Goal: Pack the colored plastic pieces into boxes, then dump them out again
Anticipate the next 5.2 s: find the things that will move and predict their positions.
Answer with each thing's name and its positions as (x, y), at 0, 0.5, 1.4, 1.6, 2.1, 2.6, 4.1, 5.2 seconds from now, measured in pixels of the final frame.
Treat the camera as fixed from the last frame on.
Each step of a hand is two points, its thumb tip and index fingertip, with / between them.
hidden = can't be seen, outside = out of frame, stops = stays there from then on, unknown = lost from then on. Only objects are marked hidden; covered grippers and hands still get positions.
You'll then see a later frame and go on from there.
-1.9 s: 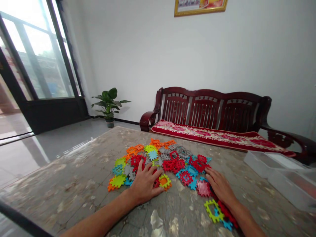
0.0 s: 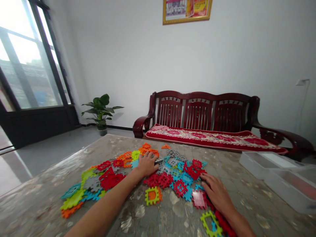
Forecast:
pile of colored plastic pieces: (151, 175) (147, 177) (150, 174) (145, 177) (143, 176) (137, 178) (121, 178) (119, 178)
left hand: (157, 165)/(158, 159) (142, 165)/(142, 163) (160, 156)/(160, 150) (152, 156)/(152, 151) (153, 150)/(151, 145) (140, 149)/(138, 148) (147, 164)/(147, 160) (163, 159)/(163, 153)

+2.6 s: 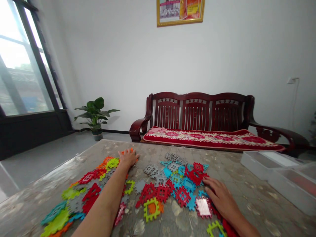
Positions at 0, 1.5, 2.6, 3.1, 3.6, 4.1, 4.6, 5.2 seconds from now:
pile of colored plastic pieces: (136, 186) (118, 188) (116, 188) (105, 188) (112, 189) (109, 190) (100, 191) (100, 190)
left hand: (138, 154)/(136, 153) (146, 170)/(145, 165) (162, 163)/(163, 157) (145, 161)/(147, 156) (209, 176)/(208, 170) (181, 170)/(181, 165) (156, 166)/(159, 162) (127, 210)/(130, 189)
right hand: (206, 188)/(202, 182) (206, 187)/(201, 180) (206, 187)/(200, 180) (206, 187)/(200, 180) (212, 182)/(204, 180) (214, 181)/(207, 179) (213, 182)/(207, 178) (213, 200)/(212, 189)

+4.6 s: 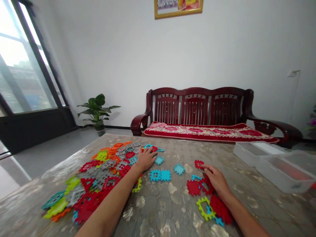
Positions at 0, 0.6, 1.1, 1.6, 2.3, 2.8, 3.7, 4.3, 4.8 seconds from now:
pile of colored plastic pieces: (106, 176) (106, 175) (110, 172) (110, 177) (110, 174) (118, 164) (115, 169) (110, 174) (110, 179)
left hand: (156, 156)/(158, 153) (130, 191)/(132, 174) (122, 199)/(129, 180) outside/(170, 212) (155, 197)/(157, 188) (153, 141)/(152, 137) (143, 149)/(143, 148) (159, 156)/(161, 151) (105, 175)/(103, 162)
right hand: (206, 169)/(201, 166) (205, 183)/(205, 175) (168, 178)/(170, 167) (155, 161)/(154, 157) (182, 167)/(180, 162) (185, 167)/(184, 163) (186, 169)/(184, 163) (186, 168)/(184, 163) (190, 191)/(186, 171)

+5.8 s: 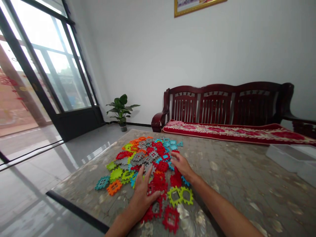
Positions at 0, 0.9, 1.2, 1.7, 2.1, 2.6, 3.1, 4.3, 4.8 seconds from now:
pile of colored plastic pieces: (143, 166) (145, 165) (145, 165) (148, 161) (148, 160) (149, 161) (152, 162) (161, 166) (167, 167)
left hand: (155, 188)/(151, 168) (181, 201)/(181, 178) (161, 198)/(158, 173) (182, 184)/(177, 169) (213, 178)/(204, 164) (173, 148)/(167, 145) (193, 159)/(188, 152) (196, 155)/(192, 152) (202, 199)/(193, 167)
right hand: (170, 160)/(167, 151) (184, 179)/(179, 172) (176, 193)/(174, 172) (185, 185)/(184, 169) (213, 178)/(209, 166) (216, 173)/(214, 165) (217, 173)/(214, 167) (221, 170)/(220, 164) (225, 168)/(229, 163)

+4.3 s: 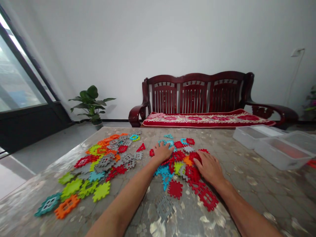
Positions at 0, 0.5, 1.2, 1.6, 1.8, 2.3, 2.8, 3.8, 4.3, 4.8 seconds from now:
pile of colored plastic pieces: (136, 165) (142, 165) (147, 163) (146, 163) (147, 164) (148, 165) (148, 163) (146, 161) stops
left hand: (173, 147)/(169, 144) (176, 191)/(169, 160) (181, 170)/(177, 160) (178, 149)/(172, 137) (185, 180)/(182, 156) (203, 202)/(200, 178) (198, 177)/(201, 178) (179, 199)/(180, 178) (178, 177)/(178, 174) (157, 182)/(158, 167)
right hand: (196, 158)/(196, 152) (200, 155)/(204, 149) (193, 151)/(193, 145) (183, 142)/(180, 137) (196, 158)/(193, 145) (215, 217)/(201, 174) (206, 187)/(194, 165) (217, 206)/(200, 183) (194, 163)/(190, 151) (198, 211)/(190, 178)

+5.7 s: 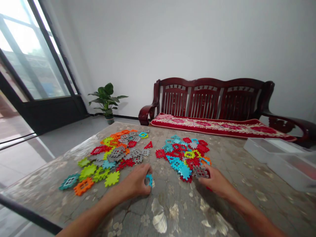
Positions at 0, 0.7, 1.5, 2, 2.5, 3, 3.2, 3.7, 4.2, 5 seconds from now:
pile of colored plastic pieces: (148, 157) (145, 156) (149, 157) (158, 155) (158, 154) (160, 154) (161, 153) (162, 154) (165, 157) (159, 162)
left hand: (145, 187)/(149, 178) (92, 161)/(85, 158) (132, 167)/(127, 157) (158, 177)/(151, 152) (165, 188)/(164, 161) (178, 176)/(181, 167) (182, 165)/(187, 159) (176, 136)/(174, 132) (182, 142)/(179, 138) (143, 133)/(140, 130)
right hand: (199, 179)/(197, 174) (208, 160)/(207, 154) (206, 165)/(203, 160) (204, 164)/(203, 156) (190, 169)/(194, 153) (195, 164)/(194, 153) (192, 160)/(190, 151) (204, 142)/(203, 139) (195, 148)/(192, 142) (212, 154)/(209, 151)

